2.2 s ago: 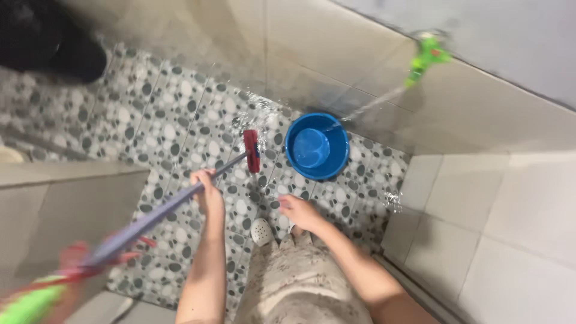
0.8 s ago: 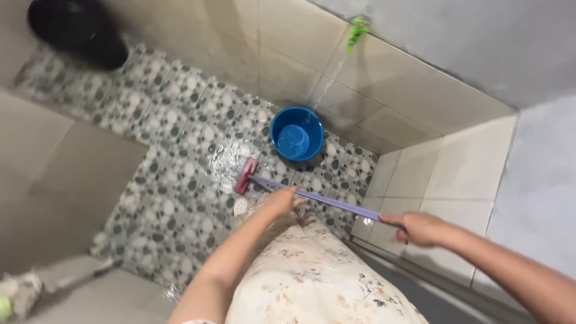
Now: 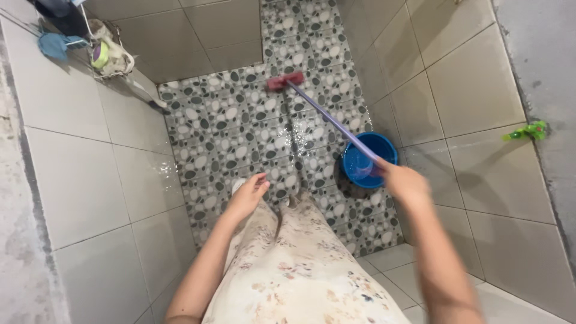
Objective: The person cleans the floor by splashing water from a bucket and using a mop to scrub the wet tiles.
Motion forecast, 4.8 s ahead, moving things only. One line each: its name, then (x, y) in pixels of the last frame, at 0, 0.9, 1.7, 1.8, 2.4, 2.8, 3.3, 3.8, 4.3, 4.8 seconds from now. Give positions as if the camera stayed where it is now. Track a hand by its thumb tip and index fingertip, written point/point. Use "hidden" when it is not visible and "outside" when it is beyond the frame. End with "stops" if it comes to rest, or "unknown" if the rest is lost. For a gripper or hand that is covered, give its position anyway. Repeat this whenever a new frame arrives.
red floor brush with long purple handle: (335, 122) (340, 97) (282, 101) (282, 100) (257, 151) (222, 105) (309, 81) (334, 168) (330, 94) (318, 154)
left hand: (268, 186)/(265, 177) (249, 173)/(248, 164) (235, 167)/(234, 157) (236, 167)/(234, 157) (224, 175)/(224, 166) (213, 170)/(212, 161) (215, 171)/(214, 162) (241, 167)/(242, 158) (239, 174)/(239, 164) (224, 157)/(226, 150)
right hand: (384, 176)/(379, 164) (363, 151)/(363, 138) (313, 157)/(311, 144) (314, 159)/(312, 145) (319, 209)/(309, 189) (286, 136)/(275, 125) (352, 123)/(352, 116) (366, 247)/(370, 230) (344, 148)/(347, 139) (352, 215)/(358, 209)

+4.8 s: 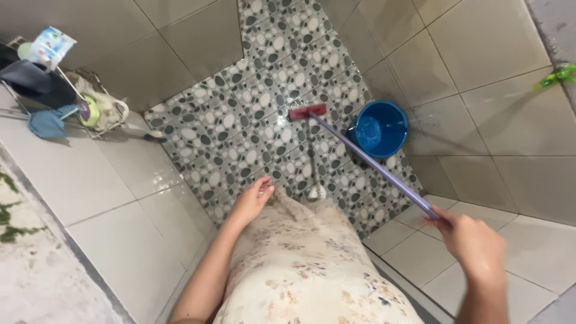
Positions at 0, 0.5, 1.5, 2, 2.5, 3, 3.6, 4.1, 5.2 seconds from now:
red floor brush with long purple handle: (372, 163) (334, 63) outside (375, 11) outside outside outside (325, 16) (319, 117)
left hand: (273, 189)/(269, 179) (280, 157)/(274, 148) (308, 92)/(297, 86) (304, 91)/(293, 88) (298, 91)/(286, 90) (292, 59)/(282, 58) (236, 23)/(234, 20) (270, 14)/(271, 14) (284, 116)/(286, 110)
right hand: (431, 218)/(432, 208) (371, 113)/(370, 108) (379, 21)/(380, 25) (438, 28)/(434, 30) outside (372, 44)/(364, 35) outside (354, 65)/(359, 65) (329, 201)/(334, 186)

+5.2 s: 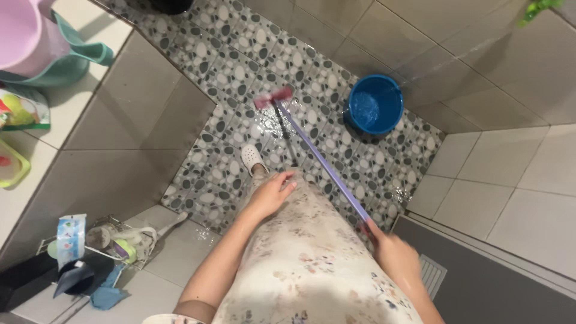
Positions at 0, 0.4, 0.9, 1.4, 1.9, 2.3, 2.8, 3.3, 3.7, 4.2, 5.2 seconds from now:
red floor brush with long purple handle: (322, 160) (336, 157) (345, 155) (328, 181) (271, 71) (280, 132) (238, 64) (287, 121) (289, 94) (328, 215) (343, 98)
left hand: (293, 183)/(291, 172) (299, 199)/(296, 187) (302, 191)/(300, 179) (274, 173)/(273, 160) (249, 168)/(248, 157) (240, 158)/(239, 147) (246, 144)/(249, 135) (252, 137)/(254, 129) (266, 145)/(269, 137) (277, 151)/(281, 143) (320, 133)/(311, 125)
right hand: (373, 240)/(369, 221) (390, 237)/(385, 220) (378, 232)/(375, 215) (375, 257)/(371, 241) (309, 137)/(308, 123) (334, 191)/(333, 173) (290, 130)/(285, 115) (324, 196)/(322, 177) (320, 186)/(323, 173) (369, 323)/(376, 305) (411, 147)/(396, 130)

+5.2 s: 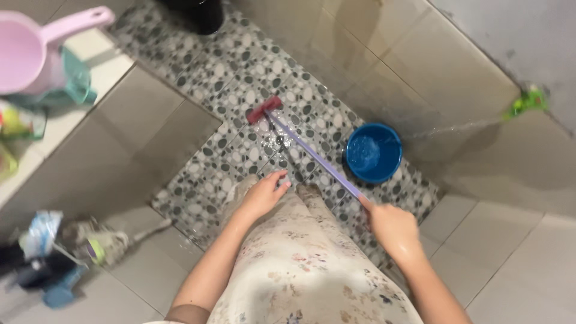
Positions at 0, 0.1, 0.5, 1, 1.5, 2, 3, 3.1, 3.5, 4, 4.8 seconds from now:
red floor brush with long purple handle: (315, 156) (298, 131) (278, 123) (239, 125) (313, 244) (254, 257) (302, 297) (328, 304) (273, 258) (351, 278) (330, 216)
left hand: (287, 185)/(283, 173) (286, 192)/(281, 180) (252, 233)/(245, 223) (249, 257)/(242, 247) (254, 299)/(247, 286) outside/(258, 320) outside outside/(268, 322) outside/(275, 320) outside/(277, 315) (299, 296)/(291, 278)
right hand: (369, 217)/(359, 196) (348, 180)/(339, 166) (342, 165)/(336, 153) (294, 154)/(289, 141) (392, 291)/(379, 268) (325, 287)/(317, 272) outside/(376, 321) outside (343, 300)/(335, 279) outside/(413, 315) (399, 281)/(387, 257)

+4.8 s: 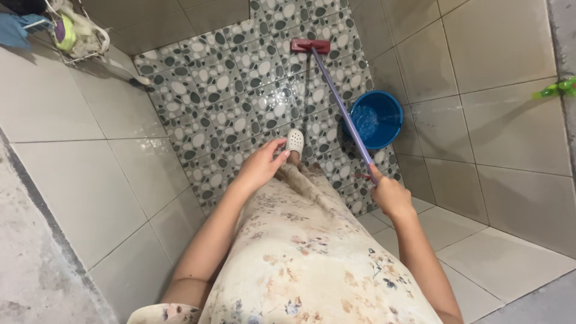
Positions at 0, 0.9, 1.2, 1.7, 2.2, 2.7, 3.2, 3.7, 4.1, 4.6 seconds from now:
red floor brush with long purple handle: (343, 109) (348, 118) (353, 152) (345, 156) (326, 104) (363, 119) (384, 129) outside (405, 65) outside
left hand: (286, 153)/(282, 140) (288, 150)/(283, 136) (285, 152)/(280, 138) (274, 155)/(270, 142) (278, 157)/(274, 144) (283, 145)/(279, 134) (291, 119)/(286, 110) (312, 89)/(303, 81) (325, 78)/(317, 70) (311, 24)/(306, 19)
right hand: (377, 191)/(373, 170) (385, 199)/(376, 175) (405, 235)/(391, 209) (397, 242)/(381, 209) (361, 182)/(358, 166) (399, 190)/(393, 179) (436, 205)/(429, 190) (390, 64)/(386, 50) (468, 135)/(463, 110) (376, 11)/outside

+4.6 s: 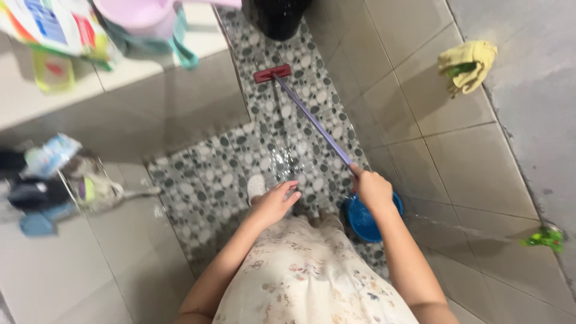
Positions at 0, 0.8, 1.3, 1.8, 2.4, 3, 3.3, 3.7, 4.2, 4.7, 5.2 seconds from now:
red floor brush with long purple handle: (314, 122) outside outside outside (312, 5) (326, 153) (294, 103) (313, 165) (321, 183) (307, 143) (284, 233)
left hand: (296, 197)/(293, 185) outside outside outside (345, 35)/outside (247, 150)/(243, 134) (249, 176)/(244, 160) (273, 210)/(270, 192) (284, 233)/(282, 212) (266, 190)/(273, 172) (250, 170)/(259, 161)
right hand: (355, 180)/(352, 167) outside outside outside (360, 0)/(337, 18) (370, 216)/(370, 201) (330, 153)/(332, 153) (355, 227)/(350, 211) (366, 254)/(363, 241) (331, 202)/(329, 196) outside

